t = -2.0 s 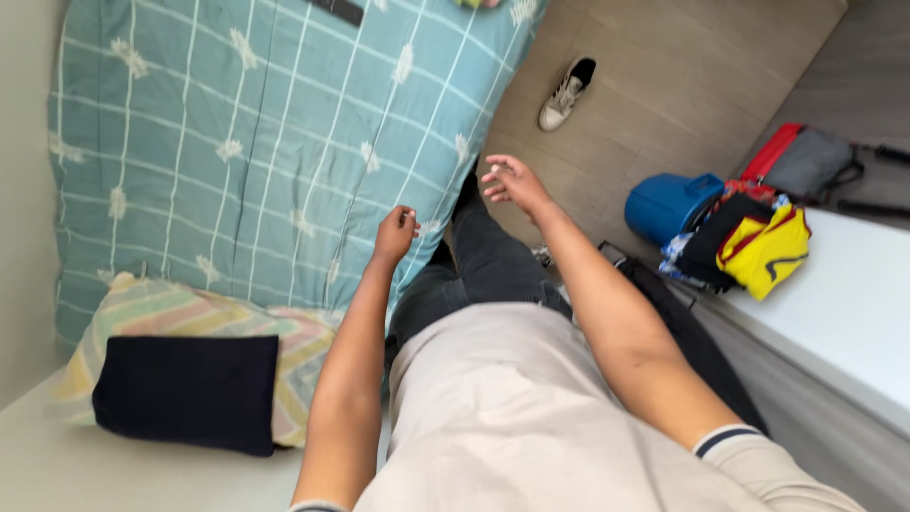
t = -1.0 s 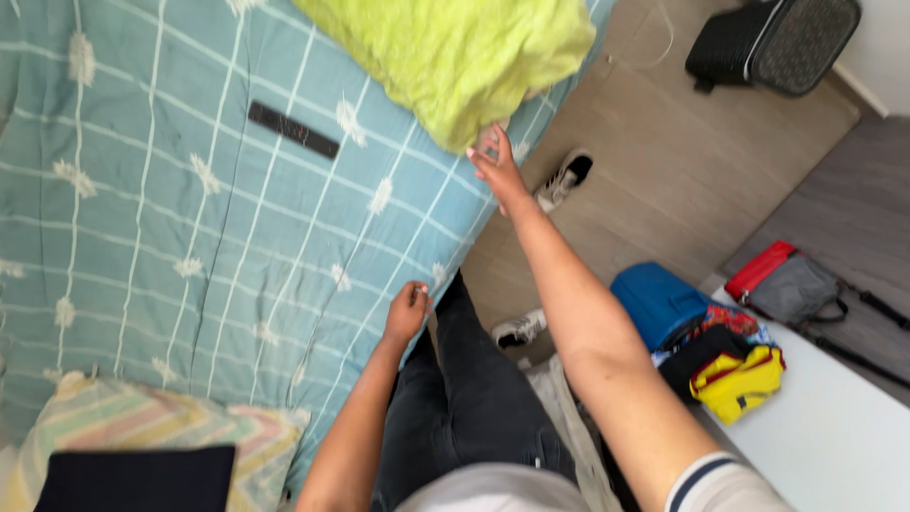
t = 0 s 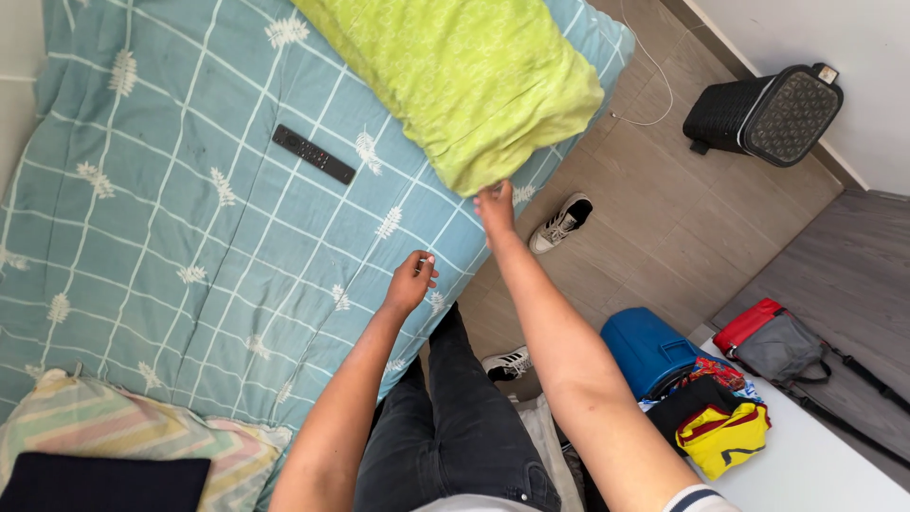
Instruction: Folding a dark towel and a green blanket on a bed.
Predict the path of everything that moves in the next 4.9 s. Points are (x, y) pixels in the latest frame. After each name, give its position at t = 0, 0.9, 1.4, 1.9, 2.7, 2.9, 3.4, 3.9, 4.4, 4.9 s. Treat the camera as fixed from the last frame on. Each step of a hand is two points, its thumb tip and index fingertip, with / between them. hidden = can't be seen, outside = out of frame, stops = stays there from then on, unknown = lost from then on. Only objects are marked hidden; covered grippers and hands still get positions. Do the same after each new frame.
dark navy towel: (105, 484) (105, 484) (105, 484) (105, 484) (105, 484) (128, 488) (197, 407) (271, 372) (274, 270) (364, 265)
left hand: (432, 260)/(433, 261) (415, 323)/(413, 322) (375, 372)/(378, 368) (282, 445)/(294, 437) outside outside outside (175, 436)/(192, 412) (201, 420)/(242, 383) (259, 411)/(258, 387)
right hand: (480, 187)/(490, 177) (436, 264)/(433, 255) (389, 348)/(383, 336) (276, 459)/(280, 433) outside/(83, 474) outside/(83, 499) (177, 493)/(174, 463) outside/(103, 508) outside (289, 432)/(288, 392)

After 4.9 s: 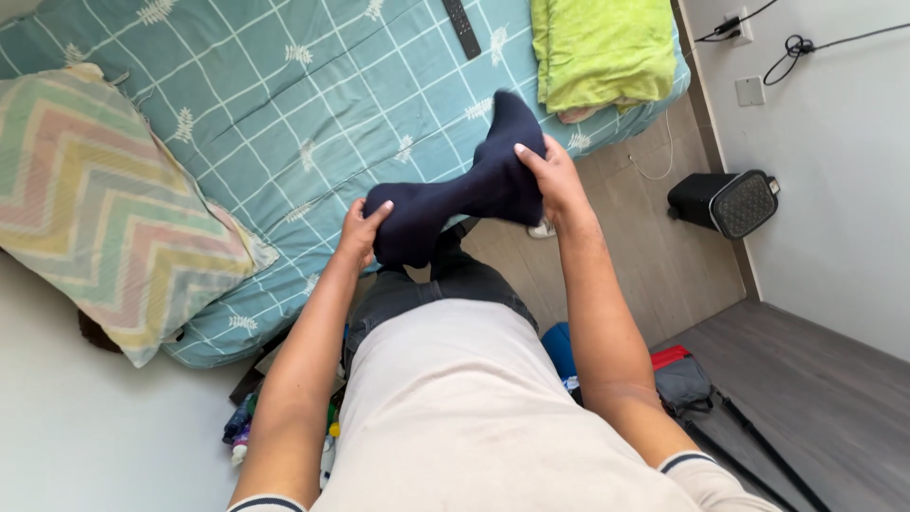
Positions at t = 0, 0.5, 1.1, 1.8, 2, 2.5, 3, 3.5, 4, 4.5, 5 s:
dark navy towel: (466, 192) (439, 21) stops
lime green blanket: (606, 54) (606, 54) (606, 54) (606, 54) (606, 54) (606, 54) (606, 54) outside (589, 37) (538, 150) (566, 168)
left hand: (392, 203)/(385, 197) (362, 34)/(341, 15) (419, 177)/(418, 174) (366, 211)/(371, 209) (382, 202)/(385, 199) (436, 162)/(435, 158) (524, 99)/(515, 91) (507, 103)/(500, 104) (495, 141)/(487, 139) (416, 206)/(420, 202) (437, 222)/(446, 205)
right hand: (517, 147)/(515, 133) outside (487, 137)/(480, 131) (488, 173)/(476, 184) (475, 166)/(466, 171) (515, 142)/(510, 147) (549, 82)/(559, 104) (548, 89)/(539, 101) (508, 185)/(491, 183) (464, 239)/(457, 249) (450, 228)/(452, 211)

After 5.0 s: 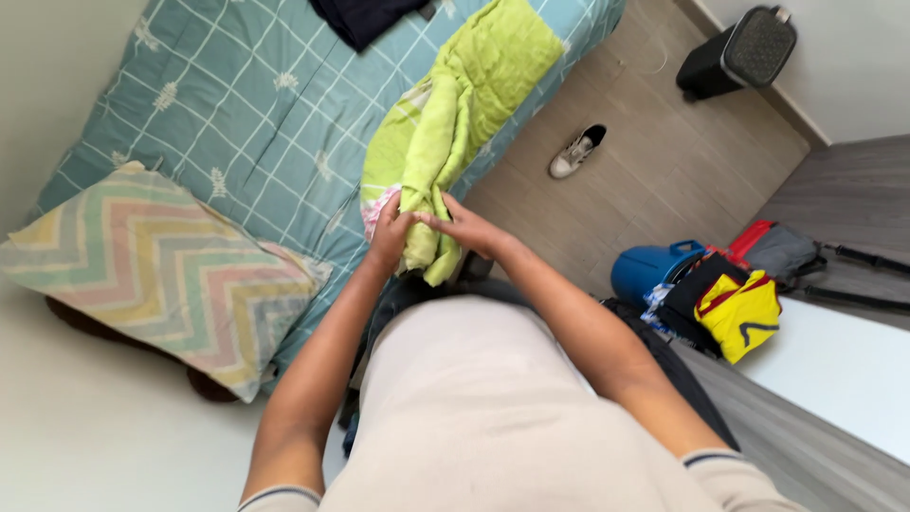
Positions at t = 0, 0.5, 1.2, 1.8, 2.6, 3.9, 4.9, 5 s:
lime green blanket: (448, 125) (467, 94) (425, 64) (436, 90) (383, 115) (431, 118) (422, 105) (423, 107)
left hand: (415, 214)/(419, 191) (434, 216)/(434, 191) (291, 101)/(288, 84) (387, 119)/(391, 107) (307, 142)/(309, 145) (307, 97)/(305, 72) (420, 192)/(433, 164) (418, 197)/(431, 164)
right hand: (424, 218)/(428, 195) (454, 216)/(452, 194) (527, 97)/(541, 62) (438, 136)/(441, 106) (473, 213)/(469, 203) (546, 132)/(545, 123) (426, 168)/(422, 159) (423, 174)/(423, 162)

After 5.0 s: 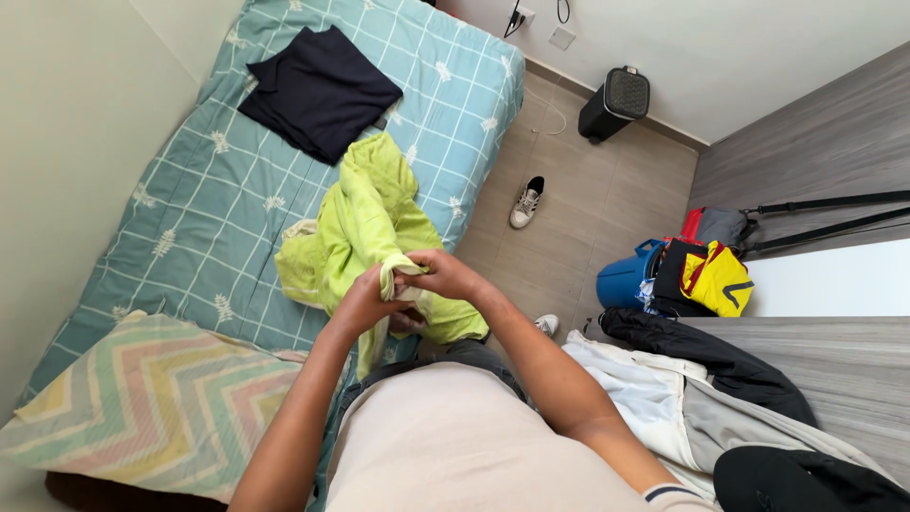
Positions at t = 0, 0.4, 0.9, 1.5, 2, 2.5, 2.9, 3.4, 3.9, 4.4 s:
lime green blanket: (373, 235) (365, 234) (369, 248) (379, 245) (380, 235) (374, 237) (386, 236) (397, 260) (359, 134) (397, 248)
left hand: (402, 302)/(403, 270) (402, 289)/(381, 247) (395, 278)/(396, 261) (328, 269)/(324, 254) (396, 312)/(396, 283) (390, 283)/(391, 253) (402, 297)/(398, 249) (295, 334)/(288, 334) (255, 99)/(216, 61) (347, 351)/(337, 348)
right hand: (399, 281)/(395, 271) (395, 280)/(388, 273) (378, 290)/(372, 222) (440, 270)/(432, 264) (439, 284)/(432, 278) (412, 289)/(408, 247) (434, 261)/(432, 248) (506, 328)/(498, 318) (448, 30)/outside (514, 307)/(506, 295)

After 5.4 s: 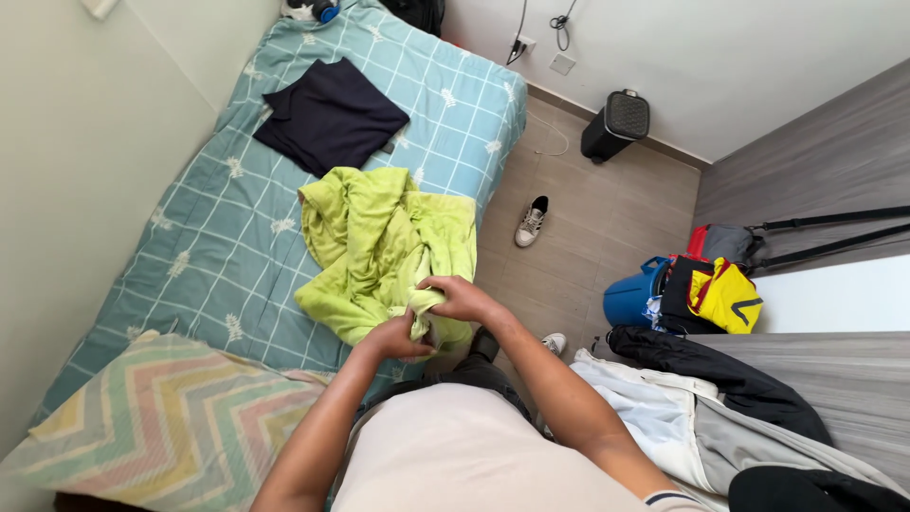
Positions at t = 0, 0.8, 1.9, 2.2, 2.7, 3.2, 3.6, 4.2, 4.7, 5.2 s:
lime green blanket: (387, 259) (384, 260) (404, 283) (410, 296) (366, 228) (369, 170) (406, 265) (414, 249) (338, 268) (366, 280)
left hand: (430, 347)/(415, 305) (415, 329)/(428, 300) (367, 342)/(338, 314) (309, 404)/(302, 409) (325, 155)/(315, 144) (293, 193)/(279, 174) (361, 378)/(361, 367) (411, 271)/(409, 256) (319, 280)/(314, 259) (260, 338)/(238, 324)
right hand: (429, 308)/(418, 288) (420, 298)/(425, 255) (488, 300)/(484, 292) (528, 364)/(532, 357) (409, 168)/(414, 168) (467, 265)/(470, 259) (480, 293)/(475, 291) (483, 222)/(468, 243) (494, 221)/(478, 236) (442, 108)/(444, 98)

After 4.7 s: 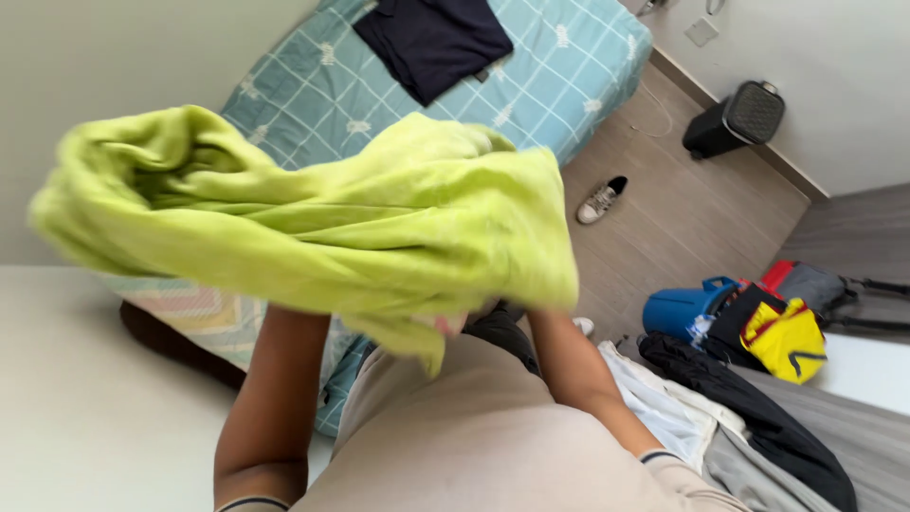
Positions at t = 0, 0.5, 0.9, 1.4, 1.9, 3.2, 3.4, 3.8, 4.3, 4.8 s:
lime green blanket: (355, 220) (377, 243) (421, 132) (412, 154) (422, 149) (424, 144) (425, 143) (426, 147) (424, 147) (432, 147)
left hand: (329, 229)/(333, 206) (254, 265)/(240, 242) (359, 243)/(352, 221) (400, 285)/(397, 272) (402, 269)/(412, 226) (404, 270)/(415, 253) (414, 268)/(425, 250) (433, 300)/(446, 278) (423, 297)/(436, 255) (427, 299)/(435, 258)
right hand: (529, 229)/(508, 236) (520, 94)/(527, 83) (527, 56)/(555, 14) (455, 293)/(450, 264) (455, 246)/(456, 224) (466, 248)/(483, 242) (429, 309)/(440, 260) (429, 298)/(436, 266) (435, 286)/(448, 246) (452, 280)/(448, 242)

